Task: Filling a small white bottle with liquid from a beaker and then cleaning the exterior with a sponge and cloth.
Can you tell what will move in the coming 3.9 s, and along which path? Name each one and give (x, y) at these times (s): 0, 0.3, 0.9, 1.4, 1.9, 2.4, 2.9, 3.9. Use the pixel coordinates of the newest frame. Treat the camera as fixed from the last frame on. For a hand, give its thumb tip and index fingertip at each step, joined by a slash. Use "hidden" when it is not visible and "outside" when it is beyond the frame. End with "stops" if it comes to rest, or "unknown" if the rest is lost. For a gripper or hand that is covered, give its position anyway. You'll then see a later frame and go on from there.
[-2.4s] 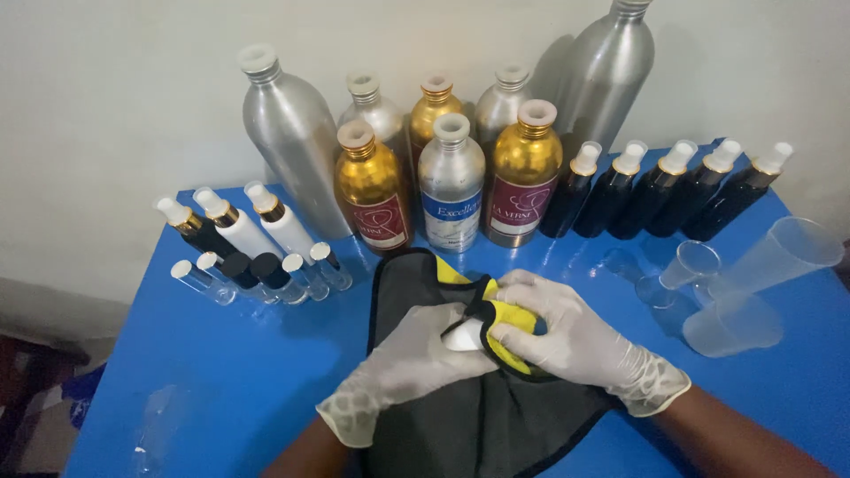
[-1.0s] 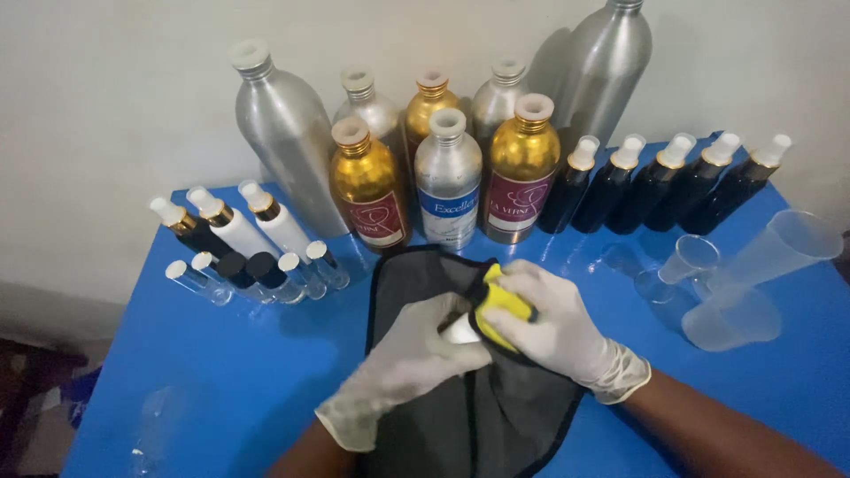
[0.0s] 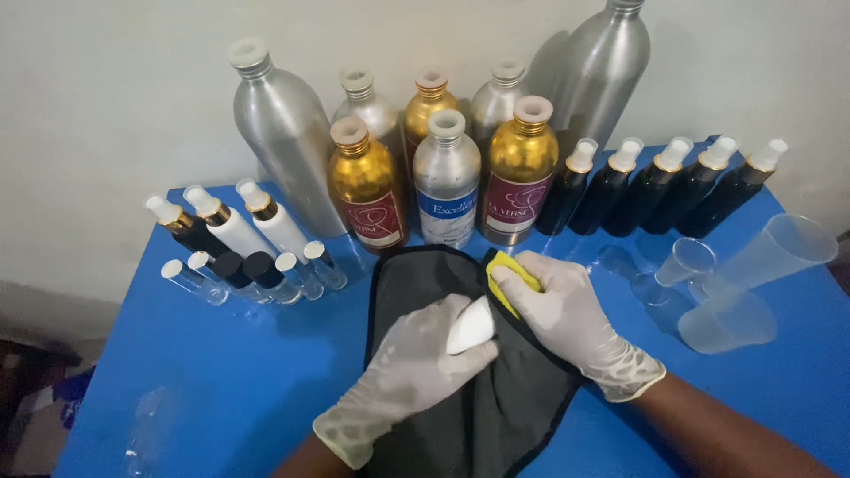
small white spray bottle with gold collar: (471, 325) (463, 354) (473, 334) (473, 342) (471, 341) (463, 341) (465, 330) (469, 338)
left hand: (494, 348)/(469, 322) (493, 360)/(491, 368) (512, 357)/(489, 340) (485, 314)/(489, 343) (473, 310)/(485, 335) (453, 290)/(481, 345) (479, 314)/(484, 323) (473, 305)/(488, 320)
right hand: (498, 275)/(512, 285) (496, 330)/(502, 315) (498, 313)/(501, 290) (501, 303)/(519, 290) (501, 310)/(513, 281) (490, 324)/(502, 291) (494, 312)/(502, 281) (504, 311)/(497, 294)

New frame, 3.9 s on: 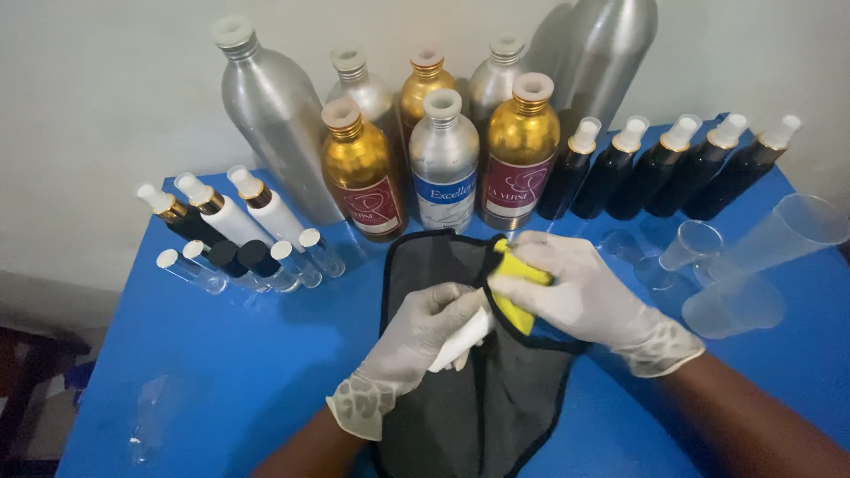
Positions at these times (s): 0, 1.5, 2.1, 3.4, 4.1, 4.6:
small white spray bottle with gold collar: (470, 328) (477, 306) (474, 295) (475, 316) (473, 305) (473, 293)
left hand: (474, 295)/(490, 308) (494, 311)/(498, 307) (482, 296)/(489, 289) (517, 346)/(482, 314) (497, 313)/(488, 312) (494, 304)/(479, 300)
right hand: (506, 300)/(499, 282) (515, 257)/(529, 256) (524, 249)/(531, 235) (515, 265)/(526, 273) (512, 258)/(525, 261) (526, 256)/(528, 240)

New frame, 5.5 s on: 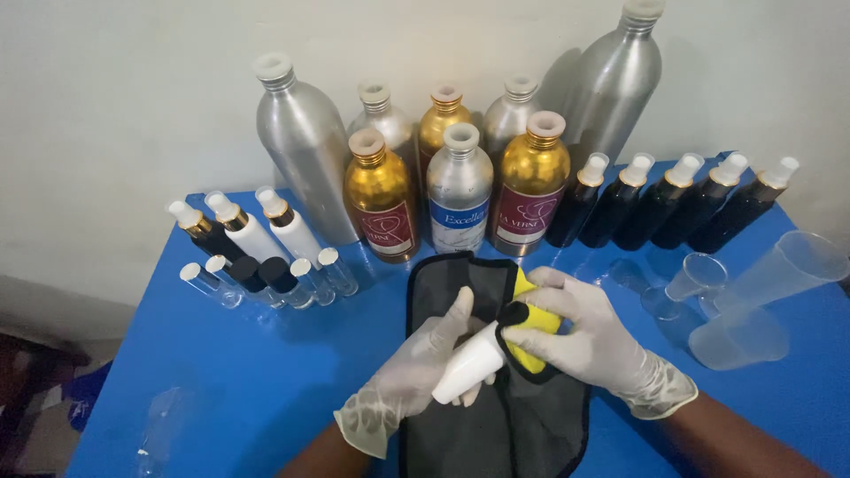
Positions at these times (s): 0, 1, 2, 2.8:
small white spray bottle with gold collar: (477, 358) (473, 344) (478, 333) (477, 333)
left hand: (463, 295)/(501, 355) (460, 292)/(494, 342) (471, 298)/(487, 332) (476, 299)/(488, 320)
right hand: (514, 341)/(517, 308) (505, 336)/(508, 312) (497, 326)/(507, 302) (513, 280)/(524, 288)

